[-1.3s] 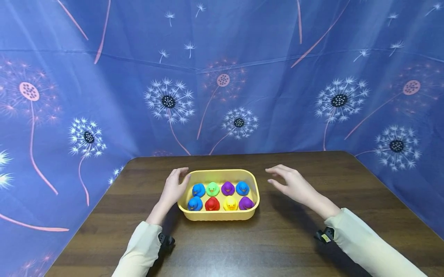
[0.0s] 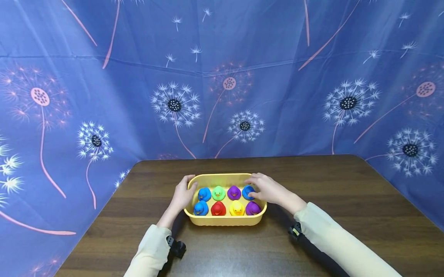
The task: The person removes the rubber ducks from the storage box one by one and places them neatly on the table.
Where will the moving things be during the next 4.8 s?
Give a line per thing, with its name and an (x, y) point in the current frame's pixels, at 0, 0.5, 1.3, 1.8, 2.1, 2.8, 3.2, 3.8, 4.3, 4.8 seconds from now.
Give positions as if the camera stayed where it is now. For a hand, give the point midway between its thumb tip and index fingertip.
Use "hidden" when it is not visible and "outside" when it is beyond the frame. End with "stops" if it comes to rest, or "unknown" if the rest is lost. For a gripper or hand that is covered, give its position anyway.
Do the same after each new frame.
blue rubber duck: (248, 193) (249, 193) (248, 194) (247, 192) (245, 190) (249, 179) (257, 179) (265, 180) (270, 186) (270, 192)
right hand: (251, 191) (251, 195) (250, 196) (248, 195) (247, 192) (252, 181) (260, 179) (269, 178) (273, 186) (274, 191)

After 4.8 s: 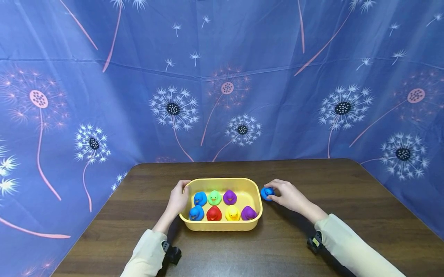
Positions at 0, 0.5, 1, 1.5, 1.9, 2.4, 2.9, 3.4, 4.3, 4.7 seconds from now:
right hand: (271, 194) (271, 196) (271, 197) (269, 193) (263, 182) (250, 186) (241, 190) (232, 195) (230, 198) (231, 198)

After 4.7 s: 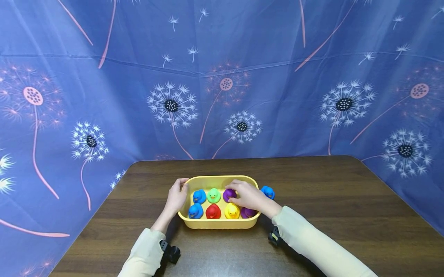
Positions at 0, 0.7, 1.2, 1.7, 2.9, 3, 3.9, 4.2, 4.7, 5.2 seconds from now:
purple rubber duck: (230, 195) (231, 195) (231, 194) (231, 194) (237, 185) (240, 184) (255, 180) (262, 179) (273, 180) (281, 185)
right hand: (230, 197) (231, 196) (232, 196) (232, 193) (240, 187) (242, 186) (258, 180) (266, 179) (277, 180) (285, 186)

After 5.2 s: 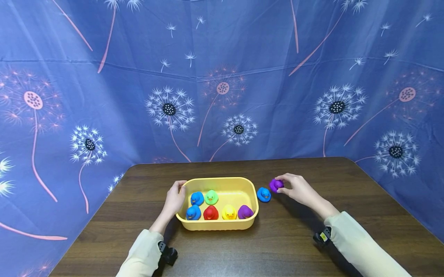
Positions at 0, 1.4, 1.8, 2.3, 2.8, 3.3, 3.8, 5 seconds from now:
right hand: (281, 186) (284, 194) (284, 194) (283, 192) (275, 182) (258, 182) (243, 186) (220, 194)

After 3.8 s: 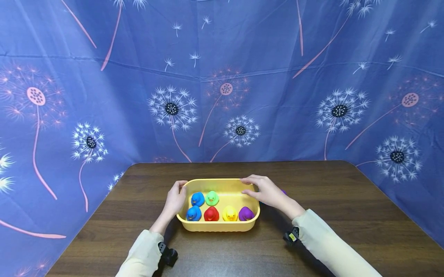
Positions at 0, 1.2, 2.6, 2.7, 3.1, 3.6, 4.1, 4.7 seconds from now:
right hand: (245, 188) (222, 195) (211, 200) (212, 201) (214, 201) stops

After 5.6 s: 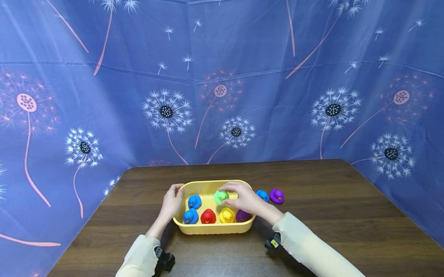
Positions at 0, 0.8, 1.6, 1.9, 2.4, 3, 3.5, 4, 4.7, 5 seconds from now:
green rubber duck: (221, 197) (237, 193) (249, 189) (254, 189) (269, 186) (283, 186) (290, 187) (294, 192) stops
right hand: (223, 198) (241, 195) (253, 191) (258, 189) (274, 187) (288, 186) (295, 188) (300, 191) (299, 195) (300, 195)

